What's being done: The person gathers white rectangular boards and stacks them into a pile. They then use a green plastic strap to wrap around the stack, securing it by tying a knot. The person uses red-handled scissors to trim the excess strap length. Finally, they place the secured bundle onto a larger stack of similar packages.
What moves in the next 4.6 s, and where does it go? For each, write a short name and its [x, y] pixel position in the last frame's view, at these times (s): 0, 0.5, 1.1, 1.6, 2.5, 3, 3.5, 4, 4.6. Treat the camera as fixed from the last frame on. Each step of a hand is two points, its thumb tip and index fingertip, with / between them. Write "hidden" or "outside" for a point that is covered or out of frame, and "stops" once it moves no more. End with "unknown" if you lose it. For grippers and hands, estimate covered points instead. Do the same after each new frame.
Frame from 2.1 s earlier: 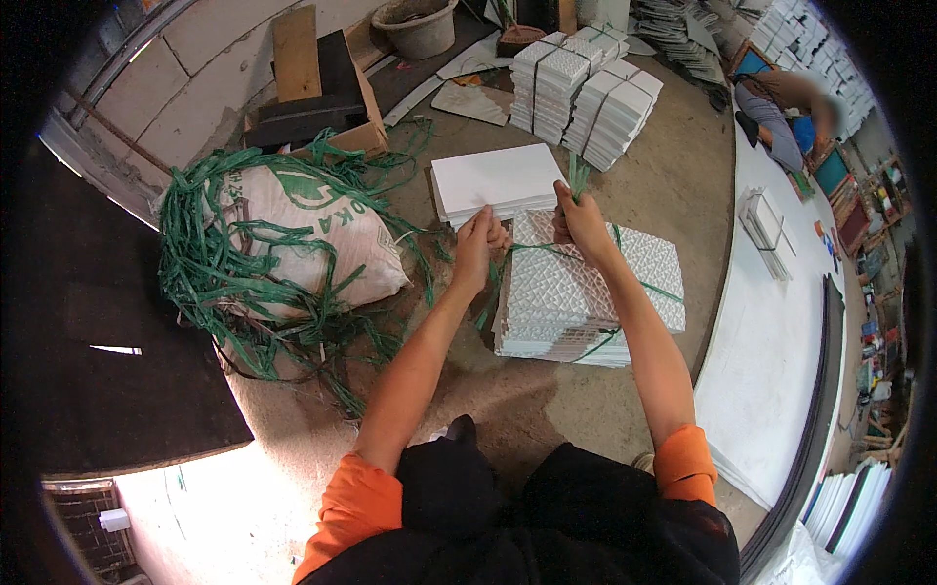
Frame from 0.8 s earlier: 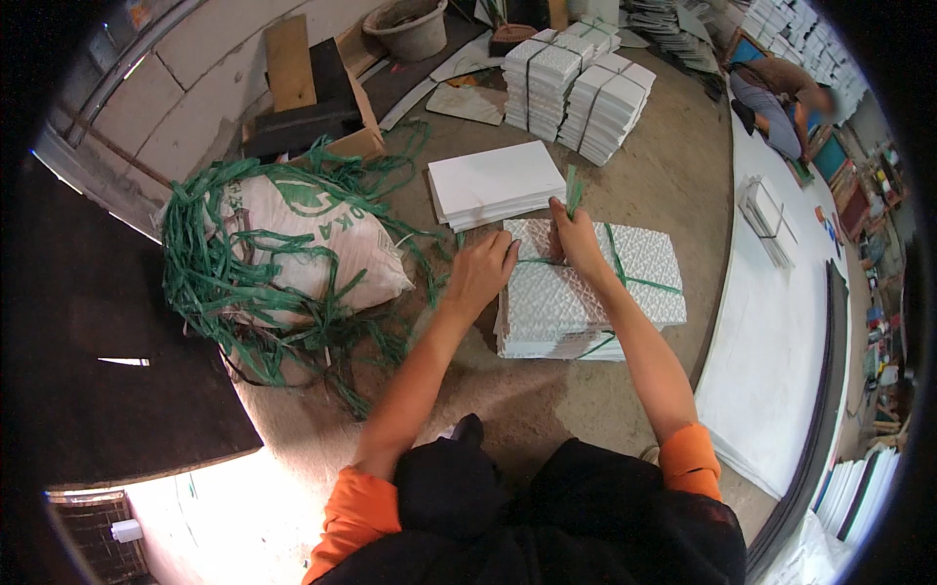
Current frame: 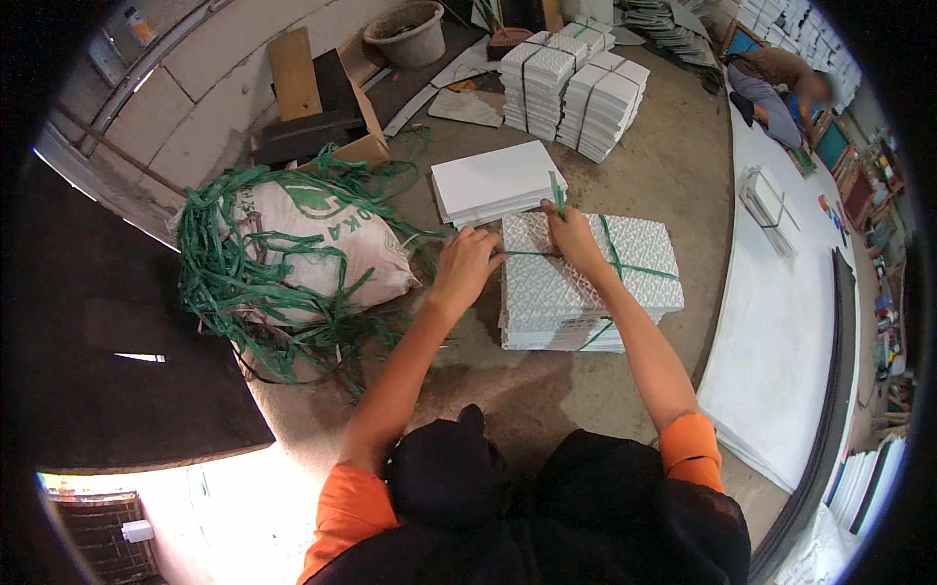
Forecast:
left hand: [505, 253]/[497, 243] [526, 238]/[527, 238] [536, 244]/[532, 245] [532, 243]/[522, 241] [533, 238]/[529, 241] [533, 248]/[520, 244] [530, 251]/[521, 249] [533, 250]/[526, 242] [537, 241]/[533, 241]
right hand: [542, 206]/[544, 218] [549, 203]/[551, 230] [544, 217]/[540, 198] [547, 247]/[545, 214] [544, 244]/[562, 217] [542, 248]/[558, 223] [539, 256]/[550, 236] [544, 243]/[562, 218] [554, 242]/[564, 221]

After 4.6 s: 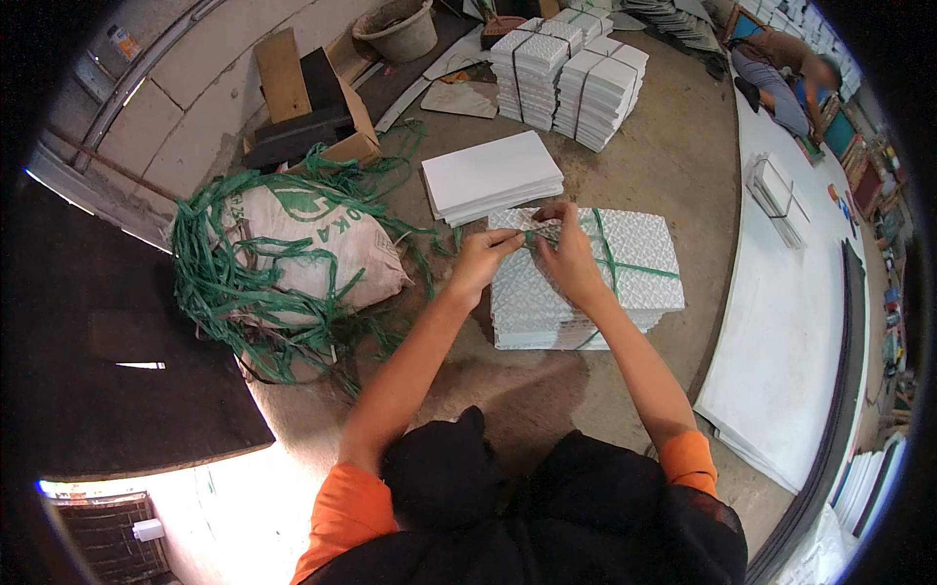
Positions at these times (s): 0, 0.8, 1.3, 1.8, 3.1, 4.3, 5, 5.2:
green plastic strap: [548, 246] [547, 249] [546, 246] [559, 243] [542, 242] [586, 258] [594, 260] [602, 260]
left hand: [522, 237]/[520, 237] [528, 239]/[523, 238] [529, 238]/[523, 241] [531, 238]/[526, 239] [497, 245]/[479, 255] [529, 253]/[491, 232] [529, 250]/[501, 212] [560, 236]/[552, 201]
right hand: [541, 238]/[551, 215] [542, 236]/[555, 216] [544, 237]/[562, 211] [587, 209]/[604, 199] [566, 208]/[563, 220] [661, 255]/[680, 239] [669, 267]/[678, 251] [696, 272]/[695, 266]

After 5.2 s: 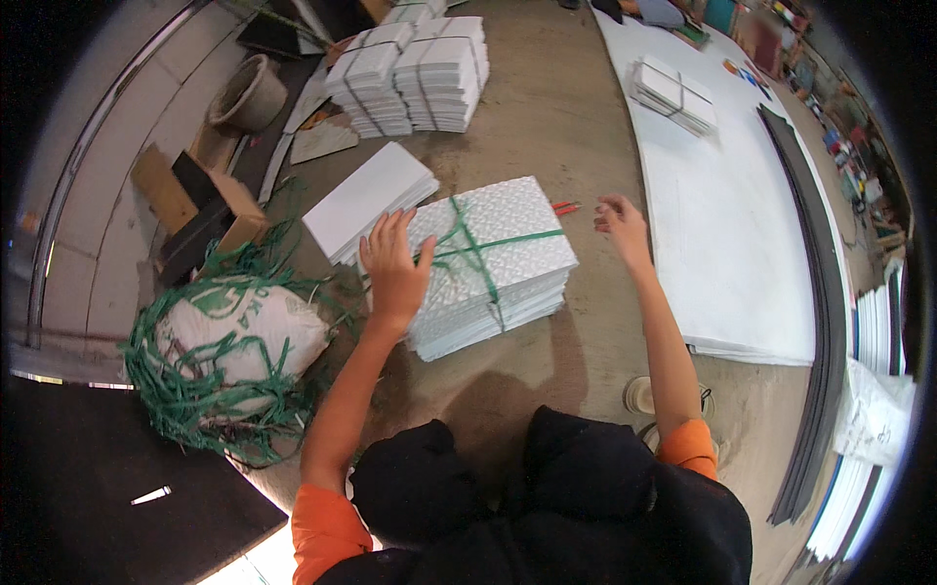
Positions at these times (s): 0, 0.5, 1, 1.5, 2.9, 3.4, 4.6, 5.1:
green plastic strap: [468, 247] [468, 247] [469, 250] [439, 259] [393, 274] [395, 280] [433, 264] [433, 262]
red utility knife: [564, 209] [542, 221] [595, 170] [501, 198] [422, 286] [407, 301] [398, 306] [509, 232]
left hand: [428, 242]/[407, 213] [424, 239]/[417, 224] [443, 262]/[426, 242] [414, 277]/[397, 255] [338, 282]/[351, 296] [335, 284]/[353, 294] [261, 290]/[277, 301] [481, 279]/[469, 249]
right hand: [598, 210]/[596, 204] [552, 228]/[545, 211] [599, 186]/[598, 174] [505, 203]/[506, 187] [436, 301]/[442, 307] [421, 318]/[433, 316] [418, 320]/[423, 308] [510, 243]/[503, 210]

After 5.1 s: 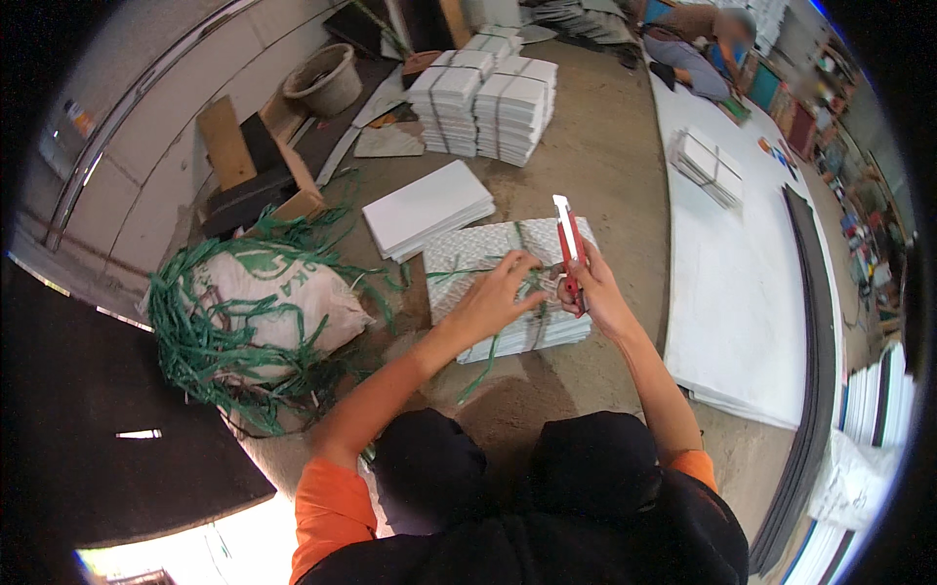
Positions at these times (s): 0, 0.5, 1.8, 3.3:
stack of white patterned boards: [509, 287] [516, 279] [518, 284] [583, 165]
green plastic strap: [498, 269] [518, 267] [517, 275] [573, 142]
red utility knife: [571, 256] [628, 295] [597, 342] hidden
left hand: [543, 289]/[536, 263] [574, 344]/[587, 327] [476, 276]/[466, 263] [555, 181]/[541, 155]
right hand: [570, 265]/[566, 238] [616, 321]/[627, 294] [536, 276]/[529, 246] [608, 127]/[608, 124]

